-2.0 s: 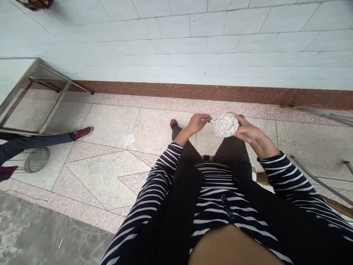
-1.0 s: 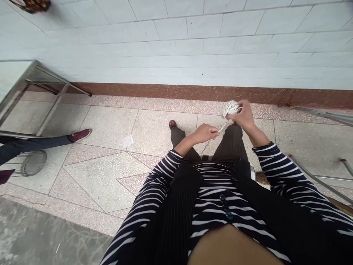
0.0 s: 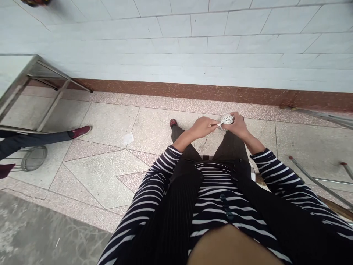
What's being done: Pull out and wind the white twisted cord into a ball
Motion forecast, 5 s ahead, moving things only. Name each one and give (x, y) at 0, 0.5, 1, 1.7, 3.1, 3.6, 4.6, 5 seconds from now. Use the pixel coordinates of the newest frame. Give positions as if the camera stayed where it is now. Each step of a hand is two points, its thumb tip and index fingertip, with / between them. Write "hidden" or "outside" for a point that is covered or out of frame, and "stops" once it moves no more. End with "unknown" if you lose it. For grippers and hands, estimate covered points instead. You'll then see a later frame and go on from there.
ball of white twisted cord: (227, 121) (235, 110) (218, 133) (214, 134) (219, 130) (233, 103) (219, 126) (221, 121)
left hand: (217, 126)/(214, 133) (216, 129)/(213, 135) (215, 120)/(214, 124) (212, 121)/(210, 126) (212, 127)/(210, 131) (214, 137)/(210, 142) (211, 127)/(206, 132) (210, 127)/(208, 132)
right hand: (221, 126)/(228, 115) (235, 115)/(237, 103) (223, 139)/(218, 128) (220, 140)/(216, 129) (218, 134)/(219, 125) (229, 109)/(238, 100) (216, 133)/(218, 121) (225, 127)/(219, 113)

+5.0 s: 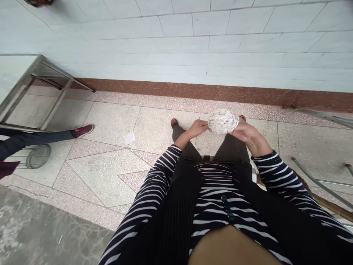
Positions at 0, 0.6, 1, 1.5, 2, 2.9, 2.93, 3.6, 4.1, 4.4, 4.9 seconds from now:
ball of white twisted cord: (223, 121) (217, 133) (226, 116) (218, 127) (217, 126) (220, 119) (219, 122) (224, 113) (217, 134) (226, 110) (212, 132)
left hand: (211, 127)/(209, 133) (210, 120)/(209, 126) (216, 136)/(212, 142) (209, 120)/(209, 126) (211, 129)/(209, 133) (213, 132)/(210, 136) (212, 132)/(209, 136) (213, 130)/(210, 135) (207, 123)/(207, 126) (213, 135)/(209, 142) (210, 118)/(210, 122)
right hand: (226, 128)/(220, 113) (223, 141)/(217, 128) (220, 124)/(229, 112) (223, 134)/(218, 121) (213, 130)/(221, 123) (216, 126)/(220, 113) (215, 129)/(219, 117) (219, 118)/(228, 109) (223, 139)/(216, 127) (222, 117)/(230, 110) (216, 133)/(214, 126)

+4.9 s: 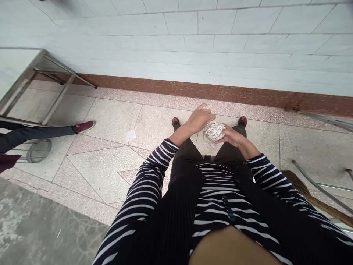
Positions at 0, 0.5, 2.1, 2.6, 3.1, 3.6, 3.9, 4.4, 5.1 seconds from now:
ball of white twisted cord: (214, 132) (234, 108) (230, 104) (219, 132) (218, 131) (232, 109) (220, 128) (224, 122) (213, 138)
left hand: (212, 118)/(213, 122) (215, 137)/(213, 142) (213, 135)/(209, 140) (208, 123)/(208, 127) (211, 129)/(209, 133) (213, 134)/(210, 139) (213, 128)/(208, 133) (211, 134)/(209, 140) (214, 132)/(209, 135)
right hand: (218, 133)/(216, 126) (230, 112)/(238, 104) (229, 109)/(233, 104) (226, 137)/(219, 124) (217, 134)/(221, 126) (237, 114)/(230, 109) (219, 131)/(225, 123) (230, 130)/(223, 108) (215, 139)/(213, 134)

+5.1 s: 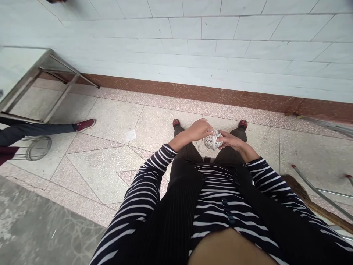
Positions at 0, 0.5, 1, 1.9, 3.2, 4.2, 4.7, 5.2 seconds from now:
ball of white twisted cord: (213, 140) (228, 125) (212, 142) (208, 146) (217, 113) (192, 117) stops
small coil of white cord: hidden hidden hidden hidden (201, 135) (207, 140) (211, 142) (212, 143)
left hand: (214, 134)/(210, 137) (213, 136)/(211, 142) (210, 137)/(207, 141) (195, 136)/(197, 140) (197, 140)/(199, 146) (211, 126)/(211, 129) (211, 136)/(214, 133) (213, 144)/(215, 140)
right hand: (215, 141)/(213, 136) (233, 129)/(224, 119) (213, 143)/(214, 137) (213, 143)/(211, 143) (217, 111)/(216, 114) (208, 145)/(205, 144) (207, 148)/(208, 146) (211, 143)/(210, 149)

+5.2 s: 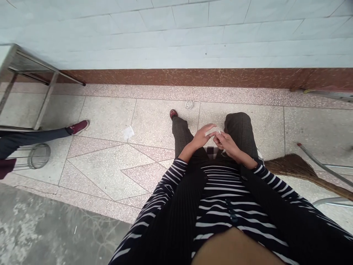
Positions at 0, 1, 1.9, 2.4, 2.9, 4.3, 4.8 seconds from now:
small coil of white cord: (214, 132) (214, 129) (211, 133) (221, 122) (213, 138) (210, 142) (211, 140)
left hand: (215, 132)/(217, 127) (205, 122)/(208, 126) (211, 125)/(207, 132) (215, 133)/(213, 136) (210, 131)/(210, 137) unknown
right hand: (214, 132)/(213, 138) (214, 136)/(210, 134) (211, 140)/(205, 139) (219, 123)/(213, 119) (215, 143)/(206, 140) (210, 150)/(208, 145) (211, 150)/(208, 145)

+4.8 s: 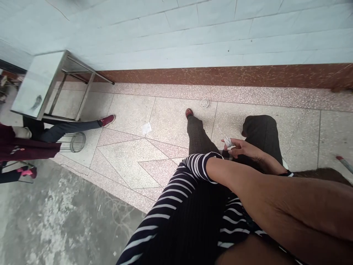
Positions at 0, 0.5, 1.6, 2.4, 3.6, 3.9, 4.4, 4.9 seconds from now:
small coil of white cord: (228, 143) (237, 143) (236, 141) (245, 122) (243, 128) (246, 128) (236, 140) (233, 143)
right hand: (228, 153)/(225, 148) (233, 148)/(231, 141) (243, 158)/(228, 147) (247, 139)/(236, 117) (239, 146)/(235, 130) (253, 149)/(236, 128) (239, 156)/(233, 148) (233, 157)/(231, 148)

